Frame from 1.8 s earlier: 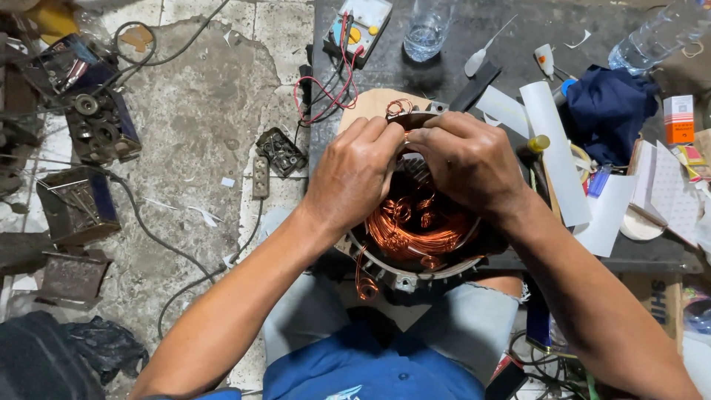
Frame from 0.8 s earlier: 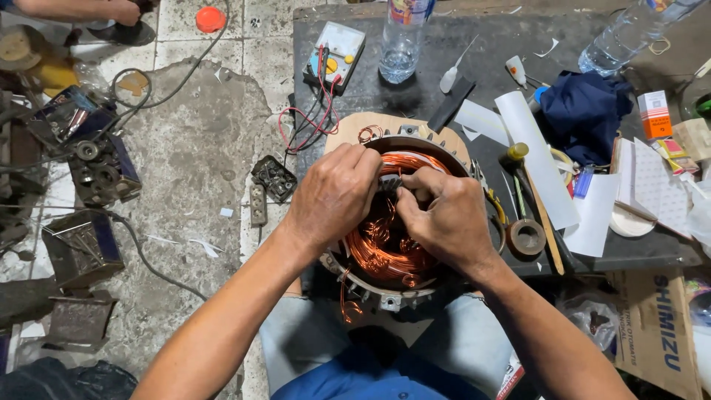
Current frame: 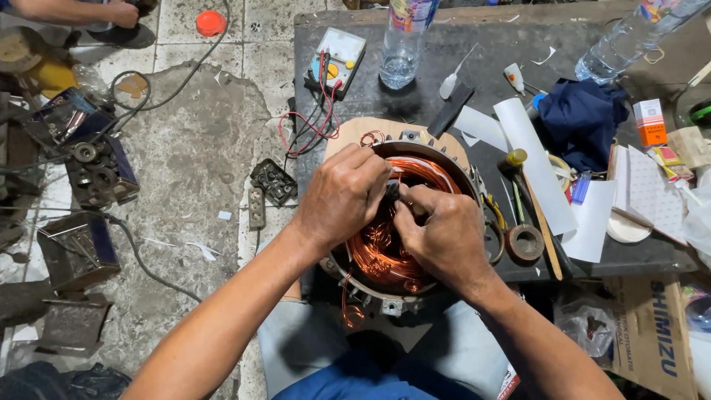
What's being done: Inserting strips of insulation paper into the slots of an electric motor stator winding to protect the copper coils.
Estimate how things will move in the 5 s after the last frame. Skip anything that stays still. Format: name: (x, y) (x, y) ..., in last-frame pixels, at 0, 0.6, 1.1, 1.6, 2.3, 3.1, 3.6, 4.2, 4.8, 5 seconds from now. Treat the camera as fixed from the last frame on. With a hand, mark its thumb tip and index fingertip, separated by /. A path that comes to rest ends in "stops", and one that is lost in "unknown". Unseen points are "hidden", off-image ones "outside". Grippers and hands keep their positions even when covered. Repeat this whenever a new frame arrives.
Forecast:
thin white insulation strip: (393, 181) (393, 171) (401, 174) (404, 172) (412, 170) (381, 173) (391, 174) stops
left hand: (387, 168)/(381, 179) (379, 166)/(376, 179) (386, 168)/(387, 177) (392, 166)/(383, 175) (405, 167)/(396, 171) (366, 177)/(361, 182) (366, 182)/(359, 184) (378, 171)/(371, 171) (378, 167)/(365, 173) (375, 165)/(363, 177)
right hand: (400, 202)/(397, 199) (448, 178)/(434, 157) (458, 183)/(437, 165) (456, 188)/(436, 165) (456, 192)/(437, 168) (419, 158)/(420, 178) (425, 174)/(415, 160) (404, 162)/(418, 182) stops

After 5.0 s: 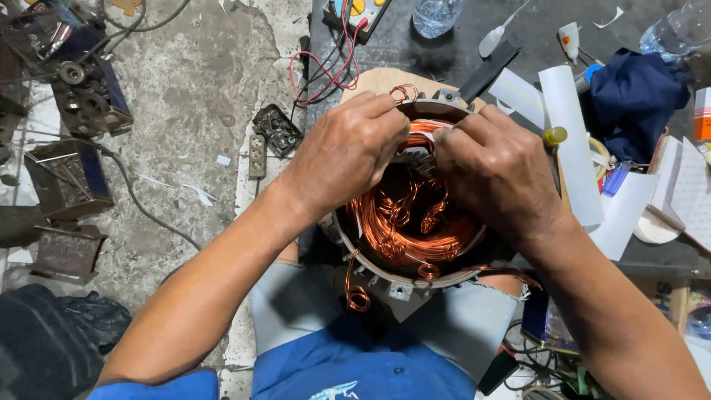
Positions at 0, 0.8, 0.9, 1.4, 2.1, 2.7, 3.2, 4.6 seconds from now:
thin white insulation strip: (422, 134) (419, 130) (420, 131) (420, 132) (421, 124) (420, 125) (422, 129) (386, 134)
left hand: (406, 127)/(390, 140) (396, 135)/(396, 141) (397, 138)/(399, 136) (388, 146)/(386, 144) (386, 140)/(393, 134) (392, 132)/(393, 134) (391, 135)/(392, 134) (376, 133)/(372, 137)
right hand: (444, 131)/(461, 157) (438, 135)/(443, 136) (441, 132)/(448, 138) (457, 127)/(466, 150) (461, 116)/(463, 141) (458, 122)/(455, 137) (473, 137)/(458, 120) (405, 132)/(414, 142)

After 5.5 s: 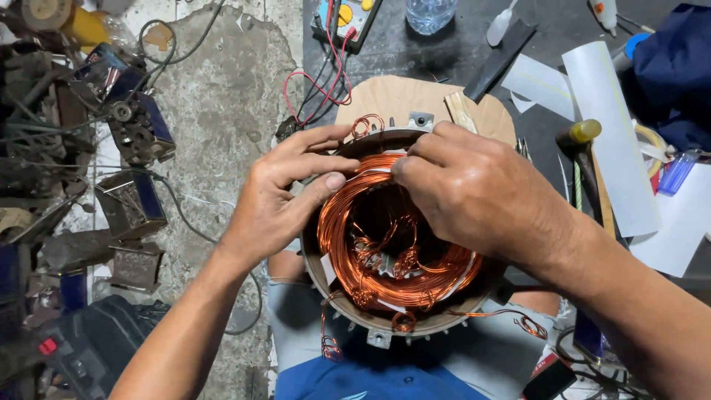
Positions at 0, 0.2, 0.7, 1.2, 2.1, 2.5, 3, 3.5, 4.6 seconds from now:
thin white insulation strip: (379, 170) (376, 175) (371, 174) (366, 185) (365, 181) (383, 180) (379, 175) (390, 180) (390, 166)
left hand: (341, 175)/(357, 163) (357, 173)/(367, 163) (359, 170)/(361, 172) (352, 177)/(350, 180) (356, 175)/(352, 182) (363, 172)/(377, 154) (369, 172)/(387, 148) (376, 174)/(388, 152) (356, 172)/(368, 161)
right hand: (407, 171)/(416, 180) (397, 173)/(417, 189) (390, 171)/(409, 191) (384, 167)/(408, 195) (385, 166)/(397, 180) (410, 178)/(429, 201) (399, 174)/(413, 196) (412, 178)/(415, 194) (444, 221)/(427, 202)

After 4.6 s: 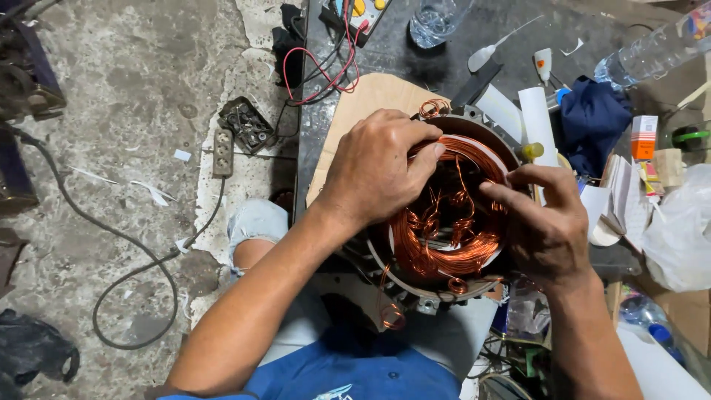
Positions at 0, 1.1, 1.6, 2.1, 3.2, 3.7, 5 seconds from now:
thin white insulation strip: (472, 143) (446, 150) (433, 156) (423, 157) (430, 161) stops
left hand: (442, 145)/(440, 138) (429, 146)/(424, 144) (442, 155)/(432, 155) (451, 151)/(440, 157) (374, 153)/(389, 145) (342, 140)/(366, 142) (375, 177)/(406, 164)
right hand: (494, 198)/(488, 179) (464, 158)/(462, 146) (475, 138)/(490, 157) (484, 137)/(486, 154) (470, 146)/(464, 128) (474, 137)/(465, 130) (580, 252)/(570, 241)

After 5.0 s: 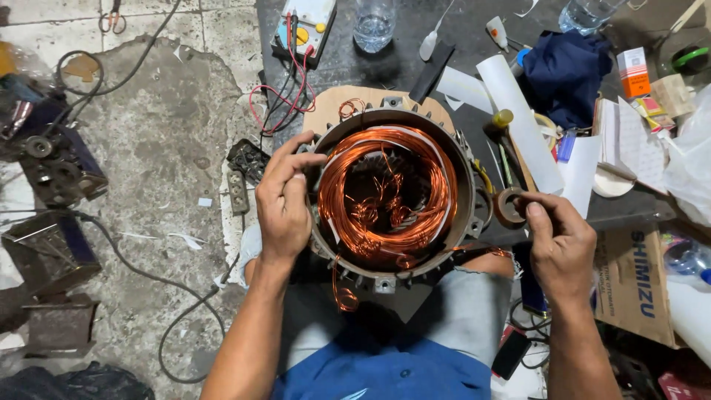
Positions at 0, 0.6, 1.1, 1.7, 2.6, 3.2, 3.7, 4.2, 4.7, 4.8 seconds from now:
long curved white insulation sheet: (520, 122) (520, 122) (523, 108) (547, 130) (529, 121) stops
wide white insulation sheet with yellow line: (579, 174) (579, 174) (579, 174) (600, 156) (486, 63) (447, 85) (448, 92) (480, 45) (597, 166) (619, 172)
short white insulation sheet with yellow line: (464, 89) (464, 89) (464, 89) (464, 89) hidden hidden (438, 101) (465, 57) (506, 167) (514, 171)
left hand: (297, 176)/(326, 158) (364, 192)/(338, 163) (360, 189)/(340, 162) (361, 183)/(346, 159) (354, 185)/(342, 159) (352, 181)/(339, 156) (351, 181)/(339, 157) (350, 184)/(337, 159) stops
right hand: (534, 201)/(525, 193) (549, 214)/(557, 203) (545, 163)/(560, 148) (563, 180)/(575, 166) (513, 73)/(510, 63) (458, 112)/(470, 76) (462, 112)/(465, 86) (476, 59)/(481, 63) (541, 166)/(558, 162) (551, 183)/(569, 176)

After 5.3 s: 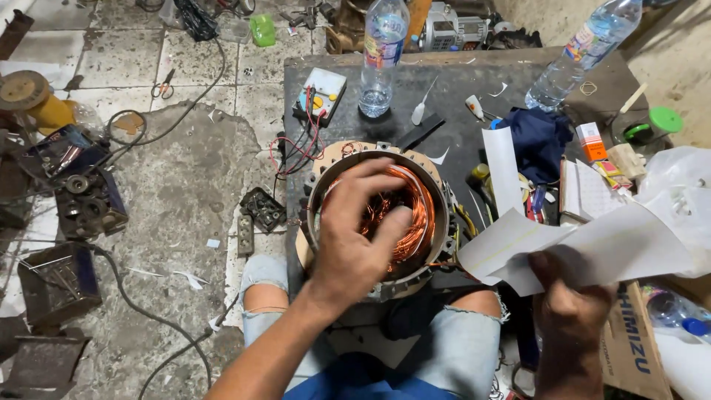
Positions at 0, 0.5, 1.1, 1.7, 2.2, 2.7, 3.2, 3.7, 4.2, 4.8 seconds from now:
wide white insulation sheet with yellow line: (617, 247) (636, 264) (517, 289) (468, 222) (467, 223) (467, 219) (466, 224) (495, 196) (475, 210) (492, 185)
short white insulation sheet with yellow line: (505, 244) (537, 253) (484, 262) (453, 197) (467, 222) (468, 218) (465, 223) (492, 195) (472, 211) (486, 187)
left hand: (405, 212)/(401, 185) (522, 271)/(493, 264) (486, 237)/(497, 242) (459, 196)/(461, 208) (449, 203)/(431, 172) (442, 201)/(424, 180) (452, 207)/(435, 186) (447, 247)/(440, 200) (427, 282)/(402, 209) (466, 280)/(461, 203)
right hand: (534, 253)/(554, 251) (561, 264)/(603, 244) (509, 289)/(495, 278) (494, 276)/(493, 243) (491, 273)/(505, 247) (501, 266)/(520, 237) (499, 270)/(510, 250) (508, 234)/(519, 229) (489, 235)/(503, 234) (500, 275)/(508, 244)

